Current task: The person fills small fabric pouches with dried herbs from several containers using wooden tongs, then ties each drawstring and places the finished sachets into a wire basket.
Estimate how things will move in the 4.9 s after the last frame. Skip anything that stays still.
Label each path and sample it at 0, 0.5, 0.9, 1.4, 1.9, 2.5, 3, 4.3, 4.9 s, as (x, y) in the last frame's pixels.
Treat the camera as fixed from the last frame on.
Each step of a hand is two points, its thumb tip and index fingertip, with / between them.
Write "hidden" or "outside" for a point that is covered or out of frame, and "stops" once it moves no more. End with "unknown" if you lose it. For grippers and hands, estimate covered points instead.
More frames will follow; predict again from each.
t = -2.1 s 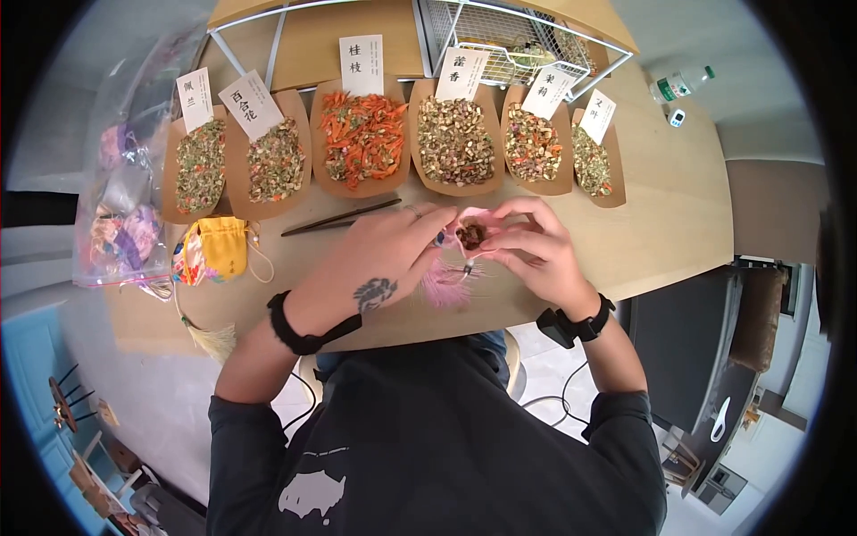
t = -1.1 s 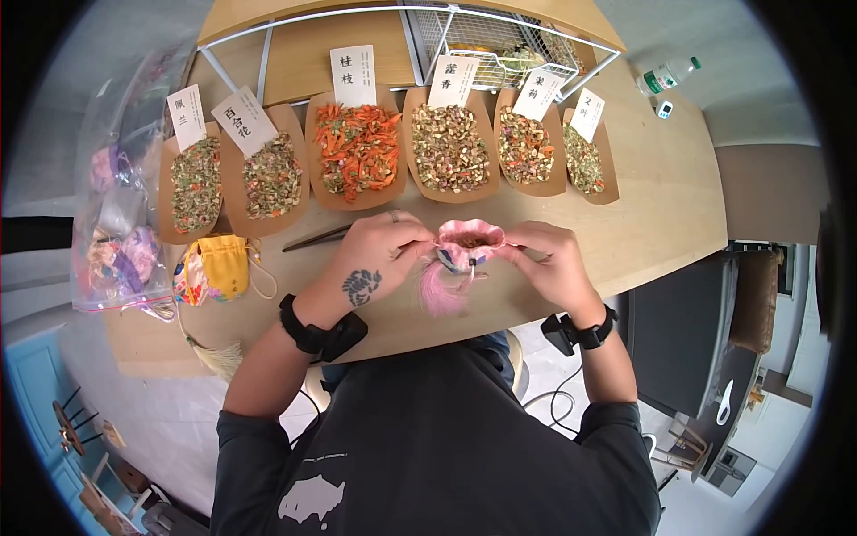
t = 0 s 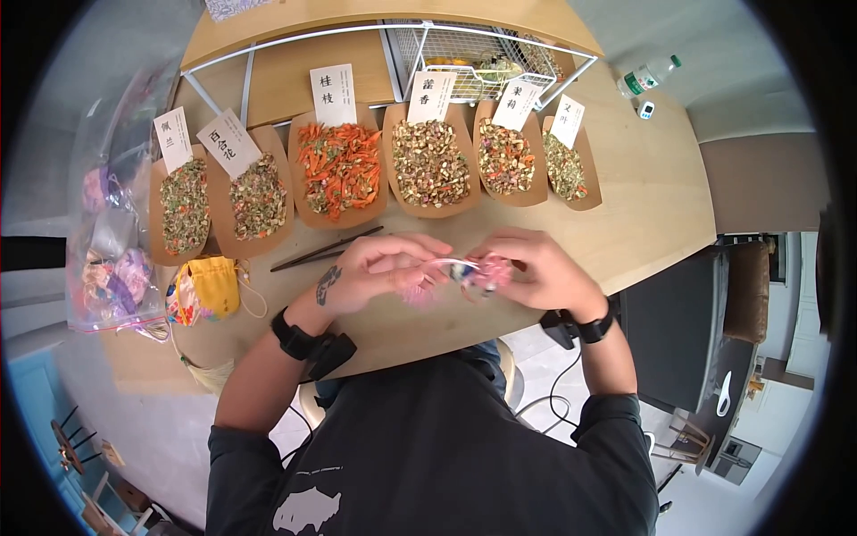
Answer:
pink drawstring pouch with tassel: (479, 275) (585, 179) (514, 68) (454, 51) (439, 55) stops
yellow drawstring pouch: (208, 288) (208, 288) (208, 288) (208, 288) (208, 288) (208, 288) (217, 285) (431, 259) (430, 259)
left hand: (418, 277)/(439, 265) (419, 276)/(439, 269) (422, 284)/(440, 279) (427, 292)/(443, 287) (429, 295)/(444, 290) (427, 293)/(440, 295) (199, 270)/(202, 244) (458, 306)/(475, 290) (454, 299)/(475, 278)
right hand: (492, 280)/(478, 256) (583, 189)/(580, 139) (538, 109)/(513, 77) (471, 48)/(470, 41) (442, 48)/(448, 58) (508, 91)/(492, 75) (490, 156)/(475, 149) (489, 276)/(483, 259) (485, 264)/(489, 248)

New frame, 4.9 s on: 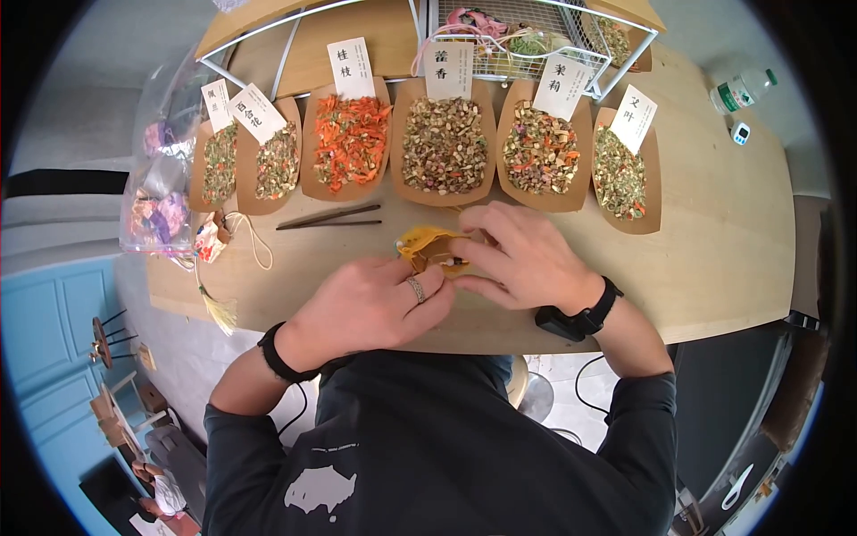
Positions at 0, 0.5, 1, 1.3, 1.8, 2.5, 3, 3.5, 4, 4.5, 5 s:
yellow drawstring pouch: (428, 249) (423, 232) (447, 249) (460, 252) (449, 255) (463, 249) (466, 249) (466, 252) (470, 257) (476, 258) (503, 241)
dark wooden tongs: (329, 217) (329, 217) (329, 217) (329, 217) (329, 217) (329, 217) (347, 222) (377, 179) (506, 129) (539, 156) (531, 150)
left hand: (414, 300)/(437, 283) (392, 279)/(410, 259) (404, 289)/(424, 272) (422, 278)/(436, 267) (437, 286)/(445, 270) (323, 246)/(335, 237) (320, 244)/(333, 219) (359, 188)/(369, 166) (496, 124)/(486, 114) (521, 151)/(515, 140) (517, 147)/(517, 133)
right hand: (467, 269)/(471, 252) (470, 293)/(469, 278) (465, 282)/(457, 266) (466, 288)/(469, 264) (462, 287)/(477, 272) (473, 281)/(480, 264) (472, 291)/(487, 266) (476, 286)/(491, 269) (487, 278)/(511, 270) (496, 278)/(520, 269) (519, 267)/(539, 257)

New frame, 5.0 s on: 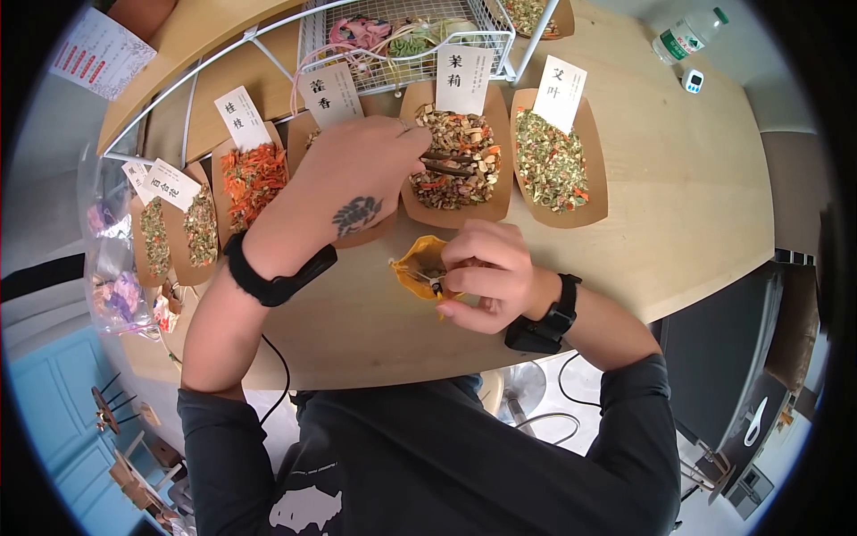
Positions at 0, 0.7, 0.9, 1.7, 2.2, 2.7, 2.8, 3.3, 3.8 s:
yellow drawstring pouch: (424, 268) (423, 262) (421, 263) (416, 264) (430, 234) (426, 248) (427, 247) (428, 242) (426, 253)
dark wooden tongs: (437, 162) (387, 165) (438, 130) (448, 171) (432, 162) (451, 166) (449, 165) (416, 199) (426, 158)
left hand: (414, 167)/(411, 152) (372, 179)/(368, 157) (424, 133)/(408, 126) (433, 172)/(430, 157) (416, 162)/(413, 151) (425, 168)/(425, 157) (424, 166)/(423, 157) (390, 207)/(387, 186) (410, 168)/(405, 148)
right hand: (436, 303)/(454, 289) (435, 298)/(451, 283) (435, 298)/(453, 286) (430, 296)/(448, 284) (443, 264)/(459, 258) (443, 275)/(457, 269) (442, 274)/(458, 268) (442, 270)/(459, 262) (437, 284)/(455, 275)

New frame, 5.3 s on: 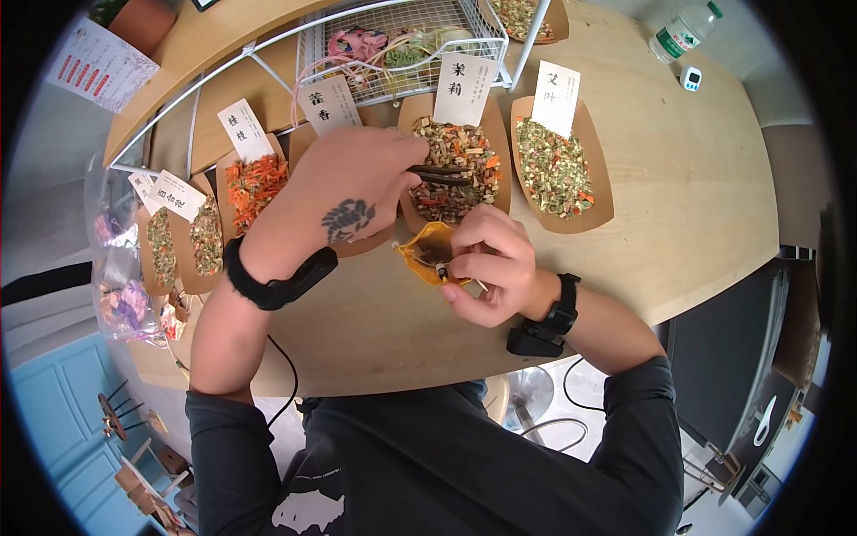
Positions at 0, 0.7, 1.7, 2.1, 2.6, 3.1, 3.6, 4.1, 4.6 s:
dark wooden tongs: (428, 173) (402, 144) (453, 166) (435, 160) (392, 215) (464, 136) (435, 144) (393, 183) (478, 179)
left hand: (411, 177)/(405, 163) (394, 155)/(381, 142) (429, 167)/(428, 156) (417, 163)/(413, 149) (375, 228)/(377, 200) (436, 136)/(429, 132) (411, 153)/(409, 143) (377, 206)/(377, 179) (445, 187)/(448, 173)

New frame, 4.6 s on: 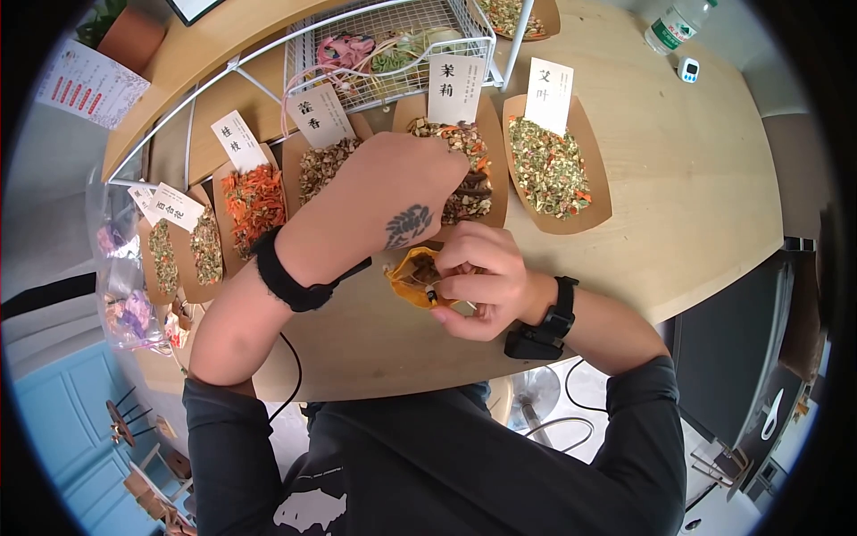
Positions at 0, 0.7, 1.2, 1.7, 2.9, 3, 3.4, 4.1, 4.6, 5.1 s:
yellow drawstring pouch: (416, 275) (422, 266) (421, 269) (418, 270) (421, 260) (421, 261) (420, 262) (424, 255) (419, 274) (417, 281)
dark wooden tongs: (470, 182) (373, 248) (421, 174) (447, 196) (397, 136) (410, 148) (435, 194) (400, 193) (384, 187) (387, 166)
left hand: (436, 191)/(440, 177) (343, 262)/(345, 239) (404, 186)/(397, 168) (414, 194)/(417, 184) (382, 145)/(371, 138) (389, 152)/(378, 145) (412, 191)/(409, 182) (370, 207)/(375, 186) (359, 206)/(363, 182) (408, 190)/(403, 181)
right hand: (435, 304)/(454, 295) (437, 293)/(454, 283) (438, 300)/(452, 288) (437, 299)/(452, 287) (440, 290)/(454, 282) (439, 291)/(454, 282) (437, 290)/(454, 283) (438, 285)/(457, 277) (437, 303)/(454, 293) (434, 308)/(455, 296)

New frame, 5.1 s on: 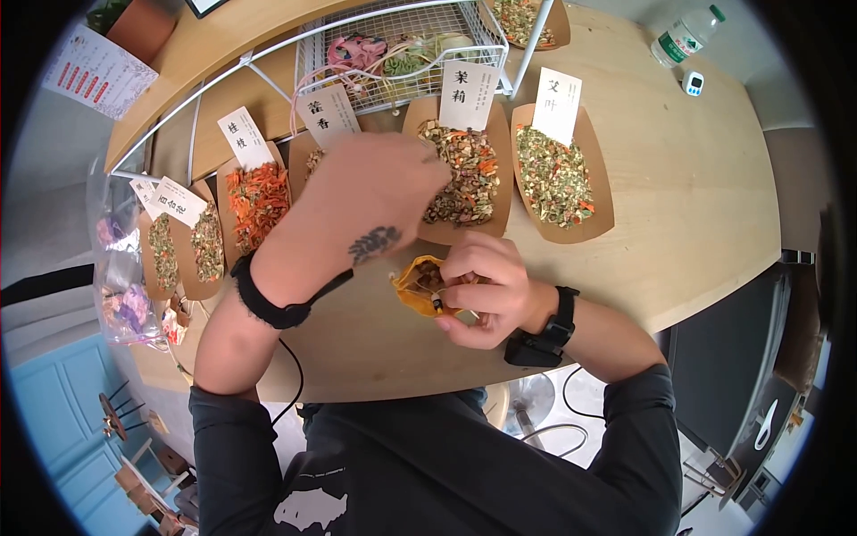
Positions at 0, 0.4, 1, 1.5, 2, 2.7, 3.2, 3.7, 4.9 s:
yellow drawstring pouch: (423, 285) (422, 281) (424, 276) (430, 260) (434, 261) (427, 263) (427, 261) (428, 260) hidden
dark wooden tongs: (397, 170) (398, 155) (430, 191) (409, 180) (399, 253) (431, 159) (445, 194) (415, 187) (439, 207)
left hand: (416, 195)/(412, 186) (380, 163)/(373, 151) (403, 195)/(404, 184) (389, 193)/(389, 175) (363, 266)/(373, 242) (407, 163)/(397, 158) (422, 195)/(421, 184) (392, 200)/(395, 179) (411, 202)/(409, 194)
right hand: (439, 313)/(460, 302) (439, 310)/(458, 300) (439, 306)/(456, 296) (444, 292)/(461, 284) stops

